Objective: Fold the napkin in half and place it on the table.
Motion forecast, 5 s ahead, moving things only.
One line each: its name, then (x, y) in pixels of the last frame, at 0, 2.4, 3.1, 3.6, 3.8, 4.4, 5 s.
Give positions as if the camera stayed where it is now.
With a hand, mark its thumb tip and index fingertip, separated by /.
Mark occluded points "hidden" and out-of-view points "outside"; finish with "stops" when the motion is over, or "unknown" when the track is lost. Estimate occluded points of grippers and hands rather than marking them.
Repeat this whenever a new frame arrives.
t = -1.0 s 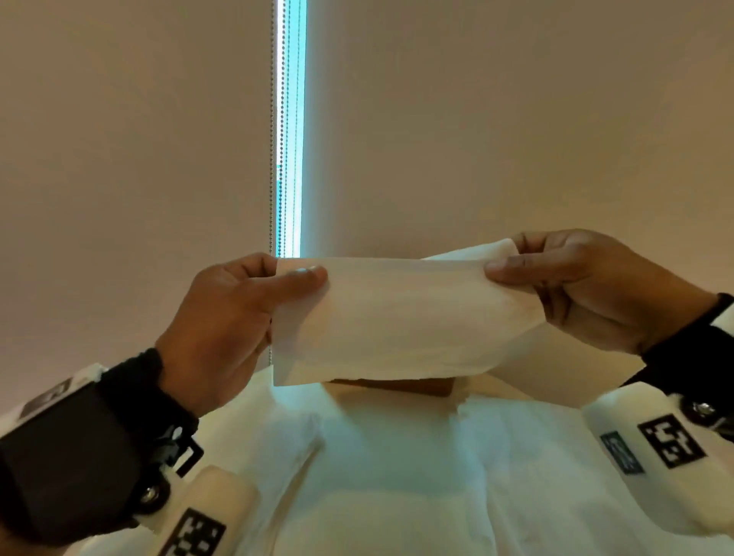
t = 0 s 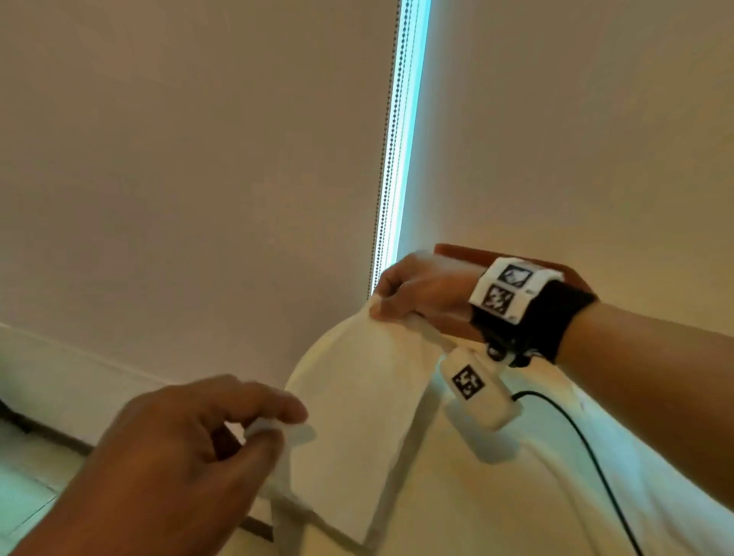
white paper napkin: (353, 422) hidden (385, 412) (385, 412) (385, 412) hidden hidden
white paper napkin: hidden outside (599, 284) (466, 274) (421, 258) (351, 432) (348, 429)
left hand: (301, 433)/(321, 412) (700, 285)/(663, 269) (462, 231)/(467, 176) (370, 229)/(361, 237) (336, 253)/(300, 253) (280, 432)/(288, 419) (306, 437)/(313, 389)
right hand: (370, 314)/(376, 313) outside (703, 199)/(640, 165) (554, 198)/(540, 212) (508, 161)/(486, 177) (373, 342)/(377, 340) (372, 324)/(410, 335)

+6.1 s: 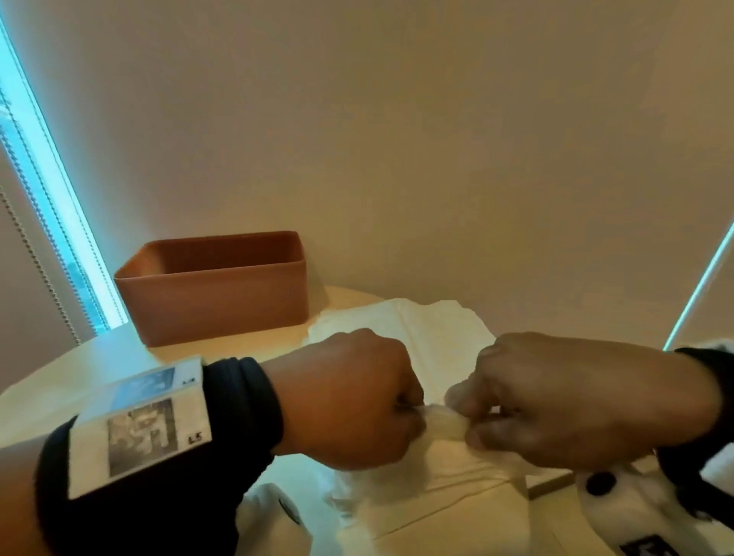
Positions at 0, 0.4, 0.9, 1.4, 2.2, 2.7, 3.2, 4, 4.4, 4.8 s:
white paper napkin: (442, 384) (433, 363) (400, 223) (186, 240) outside outside outside hidden hidden hidden
white paper napkin: hidden hidden (384, 396) (384, 396) (384, 396) (384, 396) (384, 396) (384, 396) (417, 387) (403, 392)
left hand: (430, 411)/(421, 423) (425, 351)/(406, 354) (249, 282)/(295, 246) outside unknown
right hand: (455, 427)/(479, 444) (434, 375)/(461, 384) (442, 65)/(383, 75) (227, 123)/(245, 49) outside (34, 371)/(42, 375) (30, 409)/(61, 395) (410, 429)/(389, 367) (443, 433)/(466, 442) (424, 439)/(480, 402)

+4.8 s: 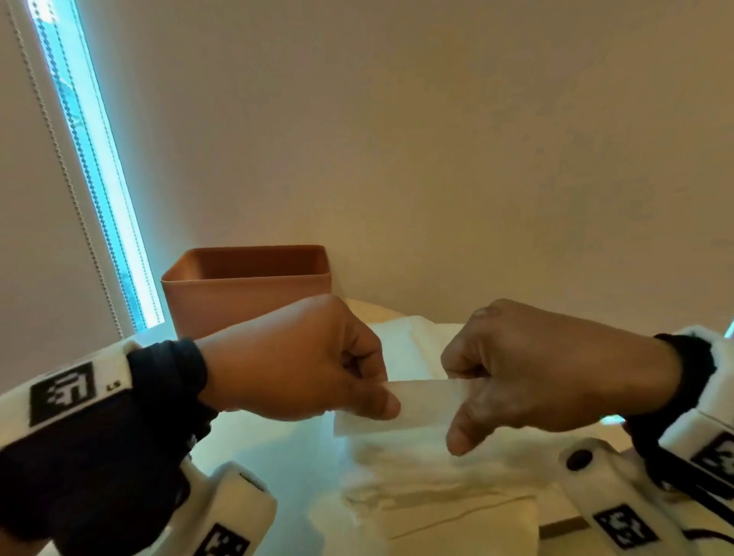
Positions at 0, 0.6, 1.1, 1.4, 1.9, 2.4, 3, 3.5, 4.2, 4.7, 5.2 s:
white paper napkin: (419, 401) (362, 214) (242, 219) (156, 286) outside outside outside outside outside stops
white paper napkin: hidden (415, 410) (415, 410) (415, 410) (415, 410) (415, 410) (415, 410) (415, 410) (426, 401) (417, 376) (418, 380)
left hand: (410, 412)/(394, 399) (243, 261)/(301, 209) (182, 287)/(206, 247) (163, 270)/(174, 235) outside outside outside (363, 448)/(362, 362) (419, 424)/(408, 407) (393, 374)/(380, 371) (382, 314)/(361, 334)
right hand: (437, 446)/(491, 414) (403, 103)/(362, 126) (215, 94)/(186, 71) (54, 112)/outside (40, 221)/(36, 213) (63, 360)/(45, 345) (90, 393)/(125, 353) (338, 333)/(349, 315) (432, 444)/(462, 430) (415, 399)/(424, 392) (394, 354)/(403, 364)

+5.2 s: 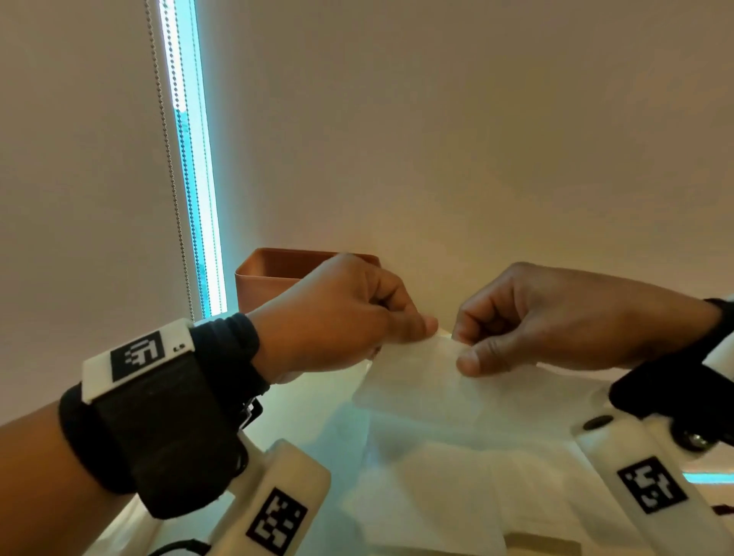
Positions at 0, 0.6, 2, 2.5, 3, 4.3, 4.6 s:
white paper napkin: (470, 395) (401, 248) (144, 300) (136, 283) (106, 405) (136, 451) hidden
left hand: (445, 327)/(422, 343) (404, 229)/(386, 199) outside/(50, 306) (82, 310)/(75, 325) outside (71, 512)/(83, 421) (256, 433)/(217, 403)
right hand: (452, 366)/(459, 377) (335, 125)/(301, 127) (142, 174)/(95, 166) (109, 185)/(66, 180) (174, 317)/(156, 317) (151, 376)/(151, 350) (248, 278)/(239, 266)

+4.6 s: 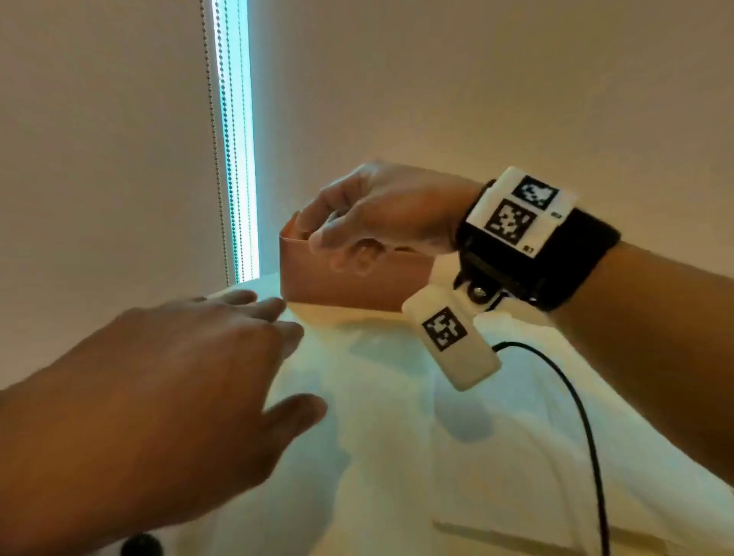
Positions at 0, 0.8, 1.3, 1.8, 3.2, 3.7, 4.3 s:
white paper napkin: (539, 436) (579, 405) (529, 221) (181, 224) (213, 331) stops
white paper napkin: hidden hidden (517, 386) (517, 386) (517, 386) (517, 386) (521, 405)
left hand: (338, 407)/(280, 371) (575, 412)/(567, 426) (511, 283)/(515, 255) (113, 247)/(101, 193) (199, 463)/(233, 413) (561, 536)/(554, 434) (574, 442)/(545, 416)
right hand: (311, 239)/(298, 226) (566, 437)/(548, 438) (640, 145)/(583, 177) (318, 145)/(311, 148) (250, 264)/(257, 249) (587, 497)/(540, 404) (572, 463)/(605, 442)

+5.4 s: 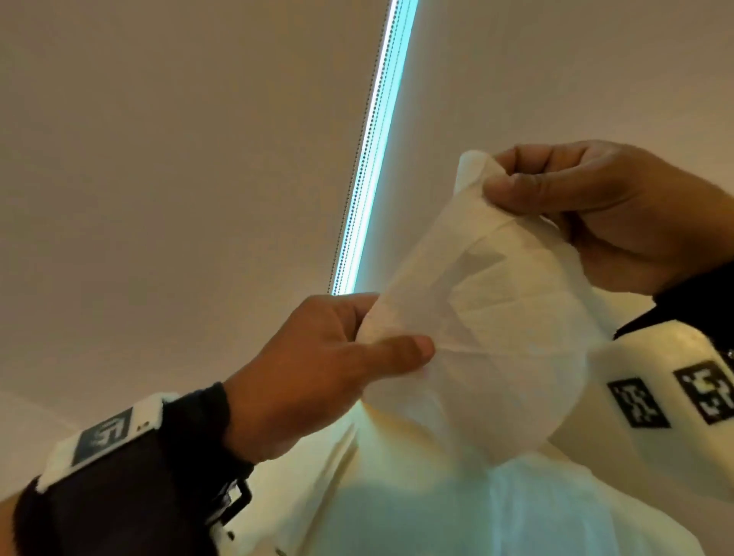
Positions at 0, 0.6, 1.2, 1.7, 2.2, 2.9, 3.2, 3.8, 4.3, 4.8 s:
white paper napkin: (487, 327) (333, 376) (281, 416) (264, 457) (412, 451) stops
white paper napkin: (568, 516) (568, 516) (568, 516) (568, 516) (568, 516) (568, 516) outside (665, 469) (443, 326) (280, 370)
left hand: (430, 356)/(434, 334) (306, 390)/(308, 346) (241, 410)/(250, 394) (230, 450)/(224, 445) (354, 439)/(328, 413) outside outside (598, 407)/(580, 406) (313, 275)/(355, 278) (164, 382)/(208, 328)
right hand: (506, 186)/(473, 182) (379, 301)/(368, 311) (323, 330)/(320, 345) (303, 388)/(328, 397) (383, 354)/(408, 364) outside outside (666, 453)/(656, 449) (525, 227)/(508, 230) (375, 322)/(351, 308)

